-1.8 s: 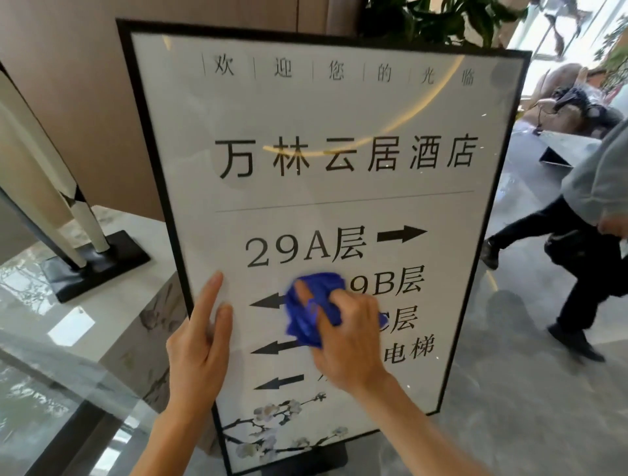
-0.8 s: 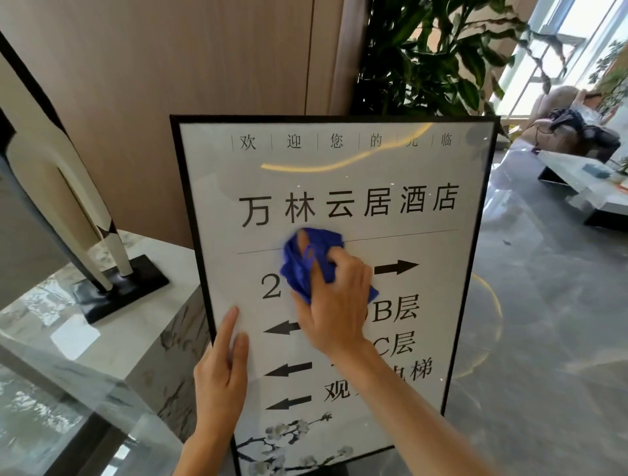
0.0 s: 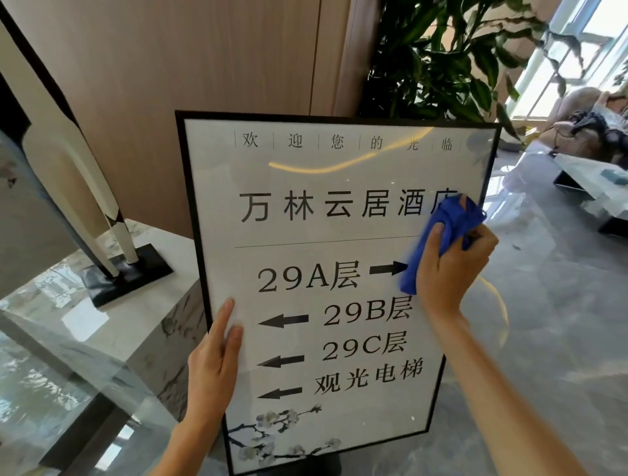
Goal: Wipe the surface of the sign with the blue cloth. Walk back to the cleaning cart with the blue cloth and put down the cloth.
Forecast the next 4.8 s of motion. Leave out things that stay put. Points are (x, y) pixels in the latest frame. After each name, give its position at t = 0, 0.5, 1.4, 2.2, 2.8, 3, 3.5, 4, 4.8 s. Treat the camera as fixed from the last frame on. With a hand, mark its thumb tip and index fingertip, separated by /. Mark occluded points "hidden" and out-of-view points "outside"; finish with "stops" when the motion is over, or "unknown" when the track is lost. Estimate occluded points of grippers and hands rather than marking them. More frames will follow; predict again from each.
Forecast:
blue cleaning cloth: (446, 232) (427, 280) (393, 354) (380, 395) (373, 379) (373, 367) (380, 339) (458, 302) outside
left hand: (239, 332)/(232, 304) (239, 331)/(231, 299) (242, 349)/(258, 333) (330, 355)/(348, 336) (331, 361)/(344, 311) (330, 351)/(338, 307) (331, 305)/(323, 311) (410, 268)/(387, 256) (575, 441)/(558, 423)
right hand: (440, 225)/(454, 221) (416, 275)/(436, 262) (435, 312)/(402, 319) (421, 347)/(391, 341) (419, 390)/(402, 338) (422, 355)/(397, 333) (434, 309)/(422, 311) (532, 275)/(519, 269) outside

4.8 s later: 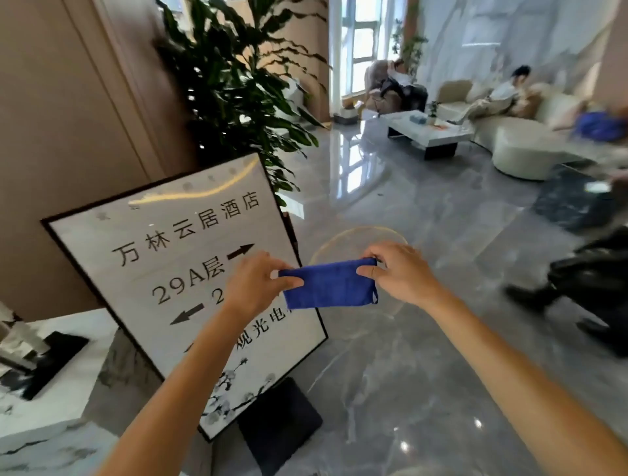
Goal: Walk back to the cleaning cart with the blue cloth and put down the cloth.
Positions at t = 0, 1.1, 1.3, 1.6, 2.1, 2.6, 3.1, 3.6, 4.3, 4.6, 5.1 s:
blue cleaning cloth: (331, 285) outside outside hidden hidden hidden hidden hidden hidden hidden hidden
left hand: (297, 276)/(296, 274) outside outside unknown
right hand: (360, 267)/(364, 269) outside unknown

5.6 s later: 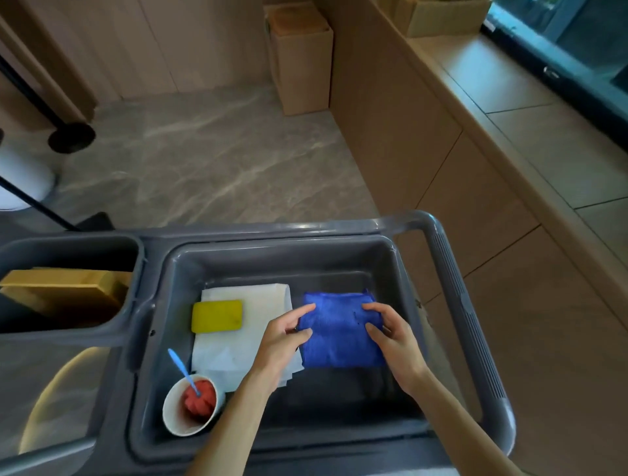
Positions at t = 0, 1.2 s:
left hand: (307, 333)/(315, 307) (308, 342)/(302, 305)

